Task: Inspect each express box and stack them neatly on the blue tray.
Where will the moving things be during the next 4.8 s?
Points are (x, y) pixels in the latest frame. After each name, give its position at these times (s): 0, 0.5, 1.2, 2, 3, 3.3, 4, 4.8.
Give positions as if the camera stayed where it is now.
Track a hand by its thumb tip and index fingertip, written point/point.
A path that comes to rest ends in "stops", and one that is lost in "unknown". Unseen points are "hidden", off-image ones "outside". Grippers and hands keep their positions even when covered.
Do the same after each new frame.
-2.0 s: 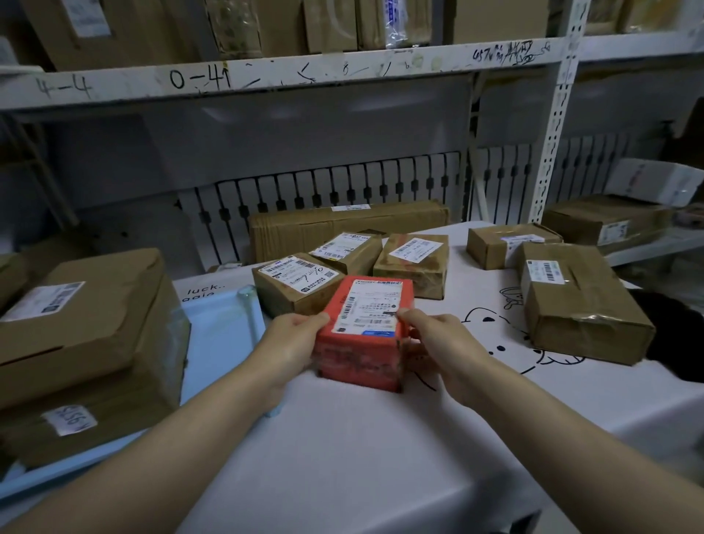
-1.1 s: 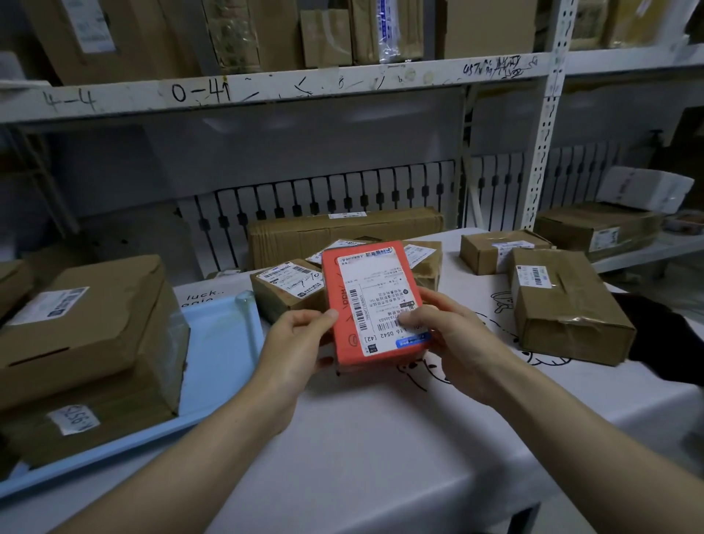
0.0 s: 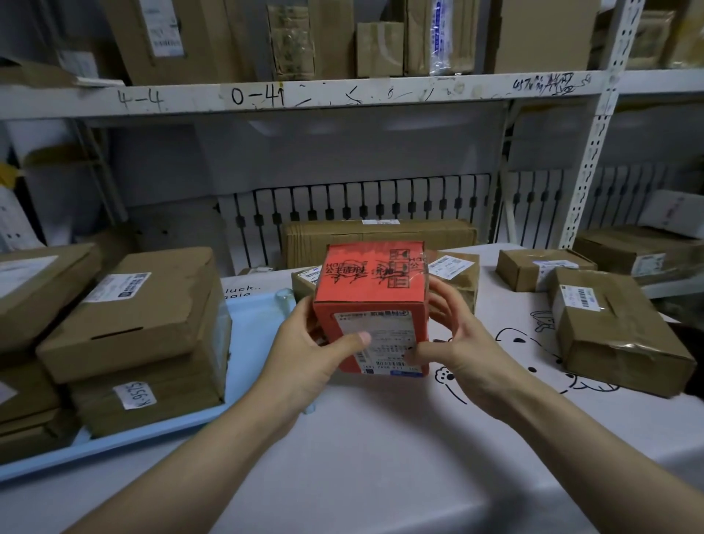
red box with white shipping label: (372, 307) (375, 320) (366, 297) (372, 313) (375, 306) (380, 306) (351, 295) (354, 303)
left hand: (364, 339)/(350, 300) (360, 361)/(340, 252) (349, 347)/(309, 278) (375, 351)/(332, 274) (356, 369)/(329, 287) (359, 372)/(331, 286) (302, 316)/(334, 299) (311, 309)/(343, 307)
right hand: (411, 365)/(408, 279) (401, 370)/(393, 280) (410, 331)/(409, 311) (424, 341)/(412, 327) (441, 328)/(416, 298) (437, 338)/(412, 312) (401, 321)/(396, 305) (411, 310)/(404, 299)

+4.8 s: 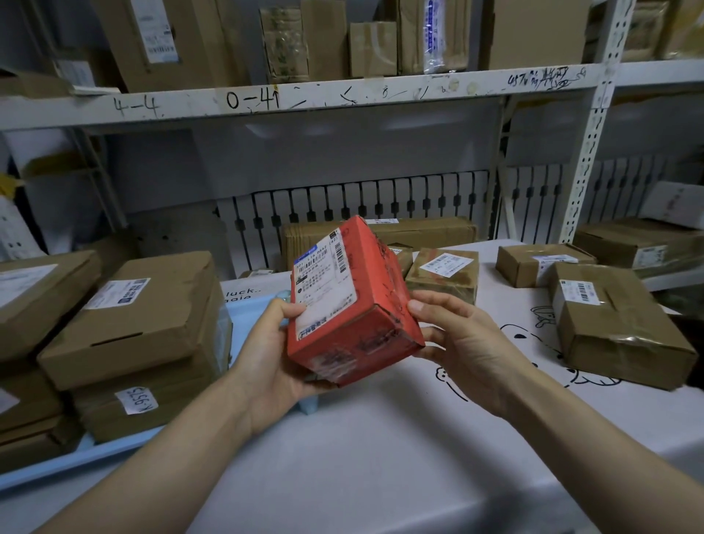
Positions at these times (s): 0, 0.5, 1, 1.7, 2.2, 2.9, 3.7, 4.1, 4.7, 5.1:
red box with white shipping label: (352, 303) (357, 305) (358, 306) (399, 309) (415, 302) (411, 277) (303, 226) (203, 226) (188, 263) (142, 263)
left hand: (309, 310)/(341, 308) (327, 296)/(338, 312) (349, 304)/(310, 300) (345, 289)/(346, 273) (369, 313)/(348, 285) (426, 302)/(398, 268) (273, 223)/(252, 232) (105, 200)/(121, 207) (81, 233)/(109, 243) (130, 201)/(108, 162)
right hand: (408, 308)/(402, 298) (416, 285)/(393, 314) (402, 300)/(418, 267) (438, 296)/(402, 306) (459, 309)/(393, 314) (472, 283)/(413, 281) (331, 233)/(339, 203) (218, 183)/(185, 199) (160, 222)/(145, 237) (251, 248)/(245, 257)

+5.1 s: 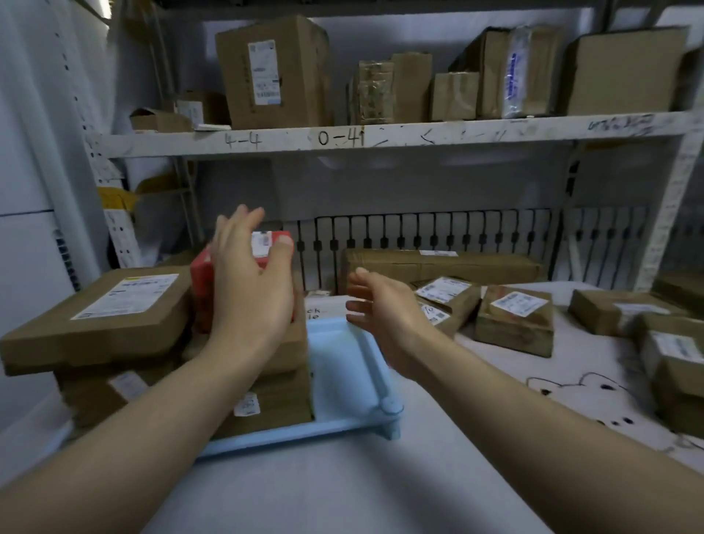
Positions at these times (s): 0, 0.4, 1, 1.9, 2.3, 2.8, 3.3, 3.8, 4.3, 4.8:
long taped brown cardboard box with barcode label: (675, 372) (675, 372) outside (629, 393) (610, 380) (534, 334) (481, 322) (489, 317) (477, 329) (474, 339)
left hand: (281, 229)/(262, 196) (507, 348)/(506, 326) (665, 397)/(649, 391) (589, 377)/(582, 396) (564, 368)/(564, 380) (495, 373)/(494, 347) (450, 356)/(442, 314) (451, 369)/(449, 309) (437, 330)/(430, 311) (431, 312)/(451, 337)
right hand: (355, 274)/(344, 282) (556, 363)/(551, 353) outside (674, 386)/(675, 398) (652, 392)/(634, 387) (556, 357)/(543, 352) (528, 379)/(507, 323) (514, 385)/(502, 323) (499, 358)/(507, 323) (497, 339)/(492, 329)

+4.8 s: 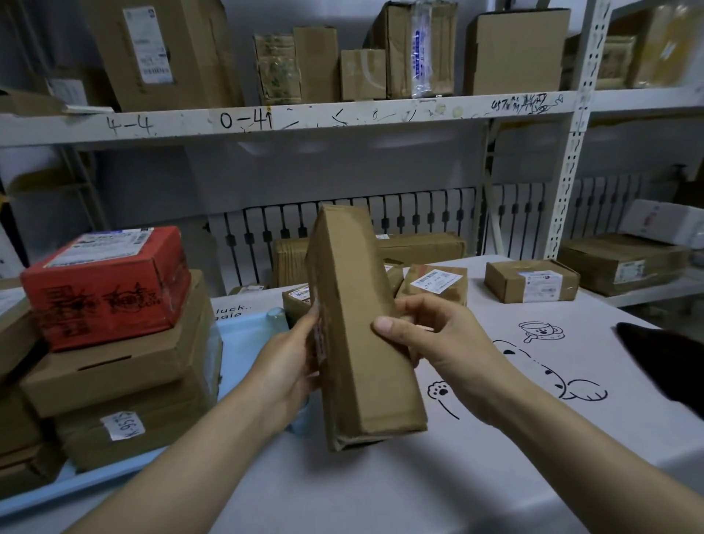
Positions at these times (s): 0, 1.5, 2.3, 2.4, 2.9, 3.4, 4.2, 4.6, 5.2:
long taped brown cardboard box with barcode label: (361, 325) (383, 319) (391, 321) (388, 322) (385, 318) (389, 291) (394, 364) (398, 363) (379, 313)
left hand: (325, 301)/(348, 325) (338, 290)/(336, 286) (357, 301)/(357, 304) (367, 301)/(356, 303) (379, 334)/(345, 306) (372, 342)/(341, 284) (324, 355)/(342, 349) (313, 351)/(337, 330) (347, 318)/(346, 303)
right hand: (376, 323)/(382, 313) (425, 323)/(411, 330) (438, 355)/(414, 356) (435, 353)/(414, 351) (437, 350)/(417, 331) (443, 300)/(420, 312) (448, 339)/(417, 351) (444, 316)/(419, 335) (416, 340)/(397, 338)

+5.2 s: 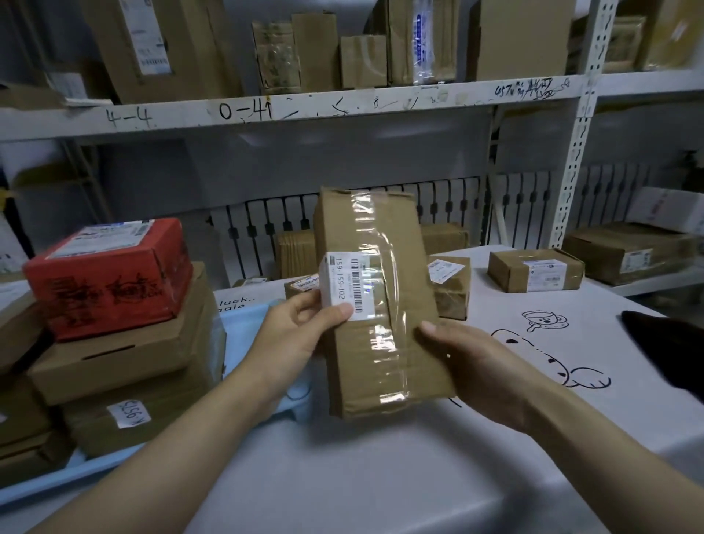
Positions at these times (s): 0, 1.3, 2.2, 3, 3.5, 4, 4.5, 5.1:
long taped brown cardboard box with barcode label: (381, 302) outside outside hidden hidden hidden hidden hidden
small brown cardboard box with red stripe and slanted label: (448, 284) (448, 284) (448, 284) (448, 284) (433, 286) (439, 288) (445, 294) (443, 331)
left hand: (348, 307)/(347, 292) outside outside (370, 330)/(376, 325) (408, 284)/(401, 296) (429, 279)/(418, 294) (433, 277)/(435, 289) (437, 314)/(431, 315)
right hand: (417, 329)/(399, 327) (26, 162)/(2, 180) outside (404, 318)/(394, 323) (471, 295)/(469, 316) (475, 287)/(473, 306) (478, 279)/(479, 297) (504, 304)/(492, 326)

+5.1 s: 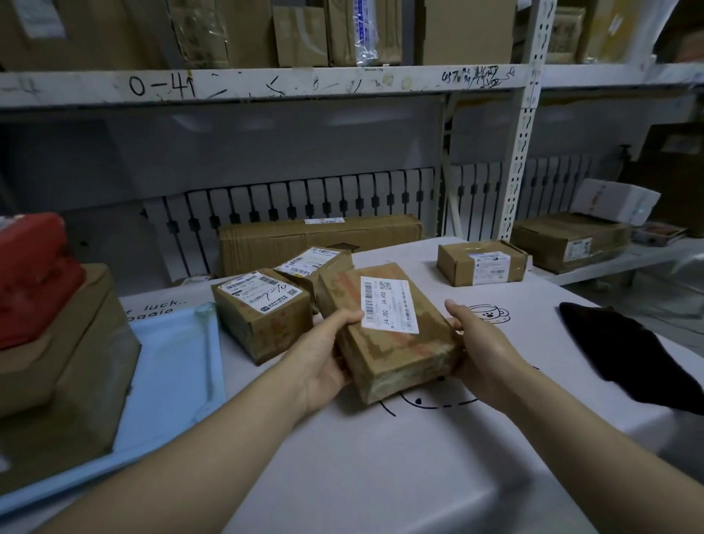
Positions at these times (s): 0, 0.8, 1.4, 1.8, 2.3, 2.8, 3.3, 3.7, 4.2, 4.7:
small brown cardboard box with red stripe and slanted label: (387, 330) (339, 351) (316, 343) (318, 346) (316, 344) (311, 332) (321, 318) (314, 321) (300, 322) (279, 321)
left hand: (370, 316)/(368, 316) (303, 407)/(299, 338) (273, 411)/(280, 342) (278, 361)/(209, 276) (268, 377)/(246, 303) (259, 374)/(238, 313) (256, 380)/(220, 293) (261, 376)/(238, 303) (251, 388)/(233, 320) (225, 342)/(248, 335)
right hand: (442, 303)/(430, 327) (385, 371)/(369, 330) (365, 394)/(348, 348) (368, 374)/(360, 323) (347, 356)/(366, 271) (345, 387)/(341, 356) (363, 375)/(373, 312) (349, 362)/(354, 289) (336, 367)/(330, 313) (328, 340)/(328, 318)

